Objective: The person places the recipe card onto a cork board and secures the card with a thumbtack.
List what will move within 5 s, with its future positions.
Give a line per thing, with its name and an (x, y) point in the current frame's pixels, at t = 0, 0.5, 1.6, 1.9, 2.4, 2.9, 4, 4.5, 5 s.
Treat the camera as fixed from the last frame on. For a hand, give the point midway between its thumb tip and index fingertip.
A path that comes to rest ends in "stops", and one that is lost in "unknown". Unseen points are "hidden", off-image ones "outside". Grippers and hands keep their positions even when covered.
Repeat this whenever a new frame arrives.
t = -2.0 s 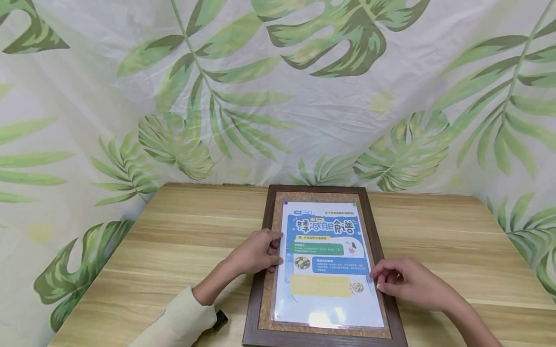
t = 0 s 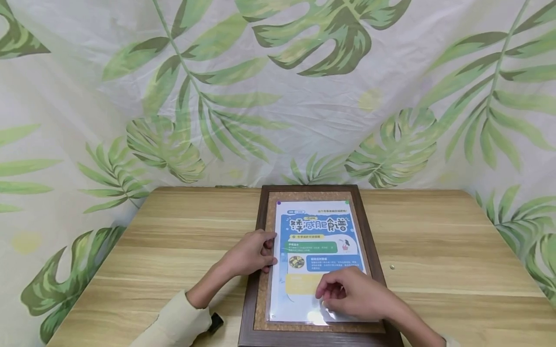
right hand: (311, 301) (293, 305) (264, 312) (262, 312) (263, 311) stops

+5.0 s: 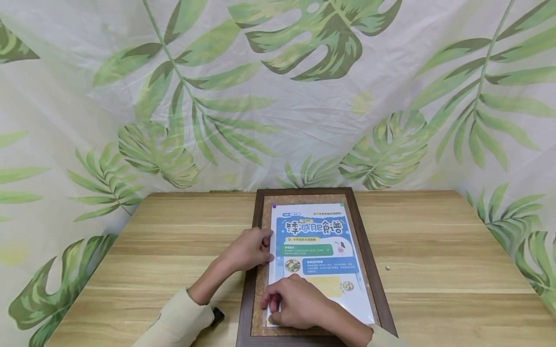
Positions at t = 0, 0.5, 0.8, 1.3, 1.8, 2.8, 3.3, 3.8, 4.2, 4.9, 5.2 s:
right hand: (259, 312) (270, 310) (280, 305) (299, 301) (316, 298) (346, 295) (358, 289) (371, 281) (379, 273) (374, 262) (373, 261)

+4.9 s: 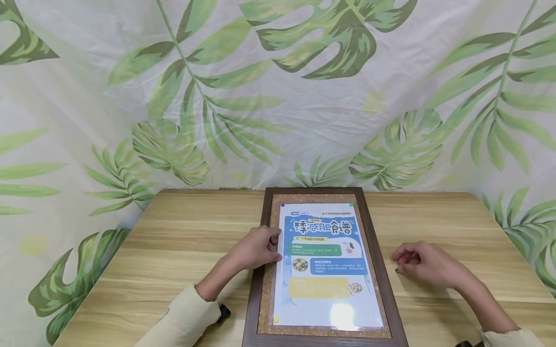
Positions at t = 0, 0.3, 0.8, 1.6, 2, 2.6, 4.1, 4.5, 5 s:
right hand: (384, 265) (383, 263) (385, 263) (389, 268) (390, 273) (391, 277) (378, 294) (372, 307) (366, 321)

